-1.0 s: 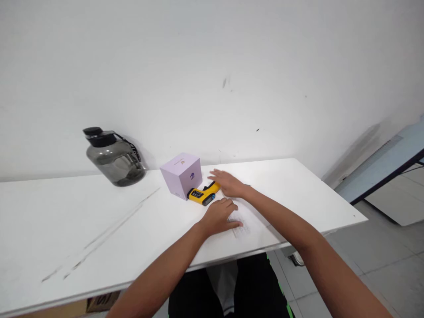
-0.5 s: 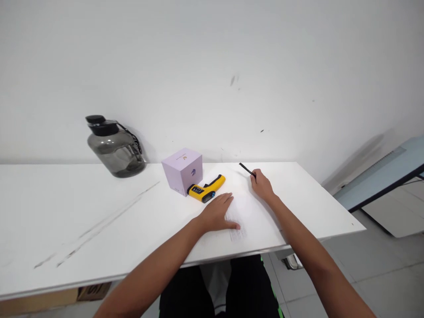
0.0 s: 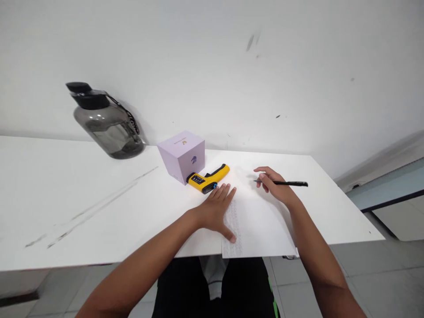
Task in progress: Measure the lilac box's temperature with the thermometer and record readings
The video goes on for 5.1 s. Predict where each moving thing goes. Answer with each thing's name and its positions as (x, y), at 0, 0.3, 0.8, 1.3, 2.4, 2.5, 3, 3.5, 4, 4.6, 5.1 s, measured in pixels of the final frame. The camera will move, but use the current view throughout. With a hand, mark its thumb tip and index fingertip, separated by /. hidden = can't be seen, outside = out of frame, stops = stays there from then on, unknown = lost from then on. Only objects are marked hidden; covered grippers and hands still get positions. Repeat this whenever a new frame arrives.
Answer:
black pen: (282, 183) (263, 198) (262, 194) (260, 193) (261, 192) (261, 192) (261, 193) (261, 192) (267, 190) (240, 191) (240, 205)
left hand: (238, 243)/(235, 189) (243, 221)/(236, 186) (242, 227)/(236, 189) (244, 229)/(235, 189) (243, 230)/(235, 189) (244, 230)/(235, 189) (243, 230)/(236, 189) (242, 230)/(235, 190) (228, 193)/(229, 178) (219, 181)/(216, 170) (212, 184)/(215, 166)
right hand: (255, 173)/(251, 173) (241, 188)/(239, 185) (237, 189)/(245, 202) (237, 191)/(243, 203) (238, 188)/(245, 202) (238, 188)/(246, 202) (238, 188)/(248, 202) (238, 190)/(247, 202) (249, 178)/(244, 190) (246, 186)/(237, 174) (221, 181)/(213, 172)

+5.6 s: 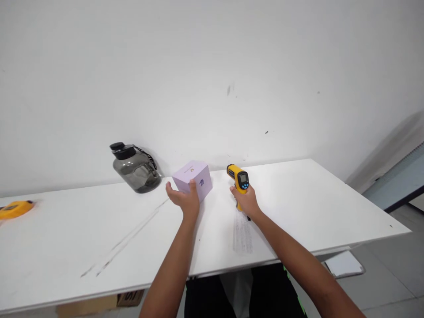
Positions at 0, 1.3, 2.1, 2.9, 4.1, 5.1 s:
lilac cube box: (193, 179) (210, 179) (211, 180) (203, 176) stops
yellow infrared thermometer: (239, 181) (229, 188) (229, 188) (237, 182) stops
left hand: (191, 180)/(168, 181) (214, 187)/(201, 180) (216, 188)/(201, 179) (212, 185)/(192, 179) stops
right hand: (230, 186)/(235, 186) (222, 198)/(224, 191) (221, 197)/(225, 193) (230, 188)/(233, 183) stops

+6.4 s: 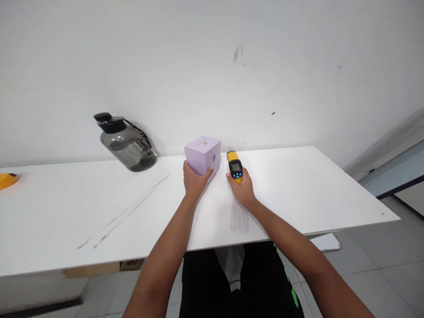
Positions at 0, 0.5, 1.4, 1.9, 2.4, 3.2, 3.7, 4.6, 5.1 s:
yellow infrared thermometer: (235, 166) (235, 166) (235, 166) (235, 166) (236, 166) (222, 174) (229, 174) stops
black pen: hidden hidden hidden hidden hidden hidden (246, 188) (258, 192) (268, 185)
left hand: (212, 168)/(189, 158) (213, 169)/(189, 158) (213, 169)/(190, 158) (213, 169)/(191, 158) (213, 170)/(192, 160) (211, 169)/(196, 156) (234, 189)/(229, 193) (239, 199)/(236, 193) (239, 199)/(236, 186)
right hand: (228, 173)/(231, 166) (228, 173)/(231, 166) (228, 172)/(231, 166) (228, 173)/(231, 167) (228, 172)/(240, 159) (224, 186)/(216, 179) (243, 169)/(245, 164) (260, 181)/(260, 177) (250, 182)/(253, 192)

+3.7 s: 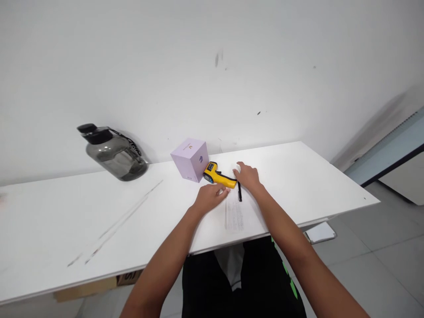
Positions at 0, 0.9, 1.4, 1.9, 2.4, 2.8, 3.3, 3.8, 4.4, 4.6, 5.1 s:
black pen: (239, 187) (250, 190) (258, 182) (258, 183) (259, 183) (258, 182) (259, 182) (260, 183) (264, 183) (265, 185) (248, 171)
left hand: (227, 189)/(223, 194) (233, 198)/(230, 193) (233, 198)/(230, 186) stops
right hand: (235, 169)/(237, 164) (251, 179)/(251, 175) (241, 181)/(245, 190) (241, 183)/(242, 190) (242, 182)/(243, 190) (242, 182)/(243, 190) (242, 182)/(244, 190) (243, 182)/(245, 191) (247, 174)/(246, 181) (249, 173)/(248, 177) (256, 169)/(255, 167)

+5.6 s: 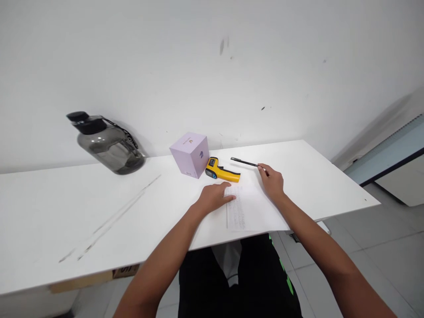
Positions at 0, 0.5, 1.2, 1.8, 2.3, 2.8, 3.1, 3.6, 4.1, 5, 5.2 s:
yellow infrared thermometer: (221, 171) (221, 171) (221, 171) (221, 171) (214, 169) (223, 159) (224, 159) (216, 164) stops
left hand: (234, 197)/(229, 187) (234, 197)/(229, 187) (234, 196)/(229, 187) (226, 183)/(225, 183) (198, 165)/(174, 157) (189, 161)/(179, 163) (186, 160)/(184, 165) (193, 162)/(187, 164) (195, 163)/(187, 163) stops
right hand: (259, 167)/(257, 166) (260, 169)/(257, 169) (260, 170)/(257, 170) (251, 169)/(252, 162) (210, 177)/(221, 167) (218, 165)/(226, 166) (213, 170)/(220, 166) (210, 181)/(213, 174) stops

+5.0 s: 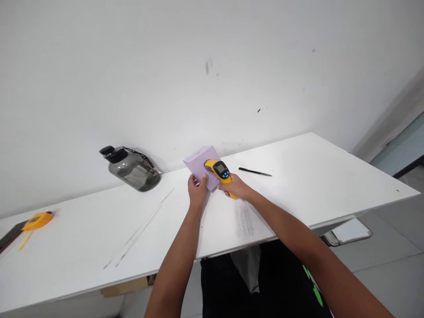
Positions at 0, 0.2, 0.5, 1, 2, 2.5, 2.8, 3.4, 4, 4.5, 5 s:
yellow infrared thermometer: (219, 172) (220, 172) (227, 164) (229, 162) (231, 162) (231, 161) (232, 161) (231, 162) stops
left hand: (205, 173)/(198, 172) (205, 174)/(197, 172) (206, 175)/(194, 172) (208, 177)/(189, 175) stops
right hand: (216, 188)/(218, 181) (214, 186)/(218, 179) (222, 175)/(226, 164) (223, 173)/(227, 167) (222, 172)/(228, 170) unknown

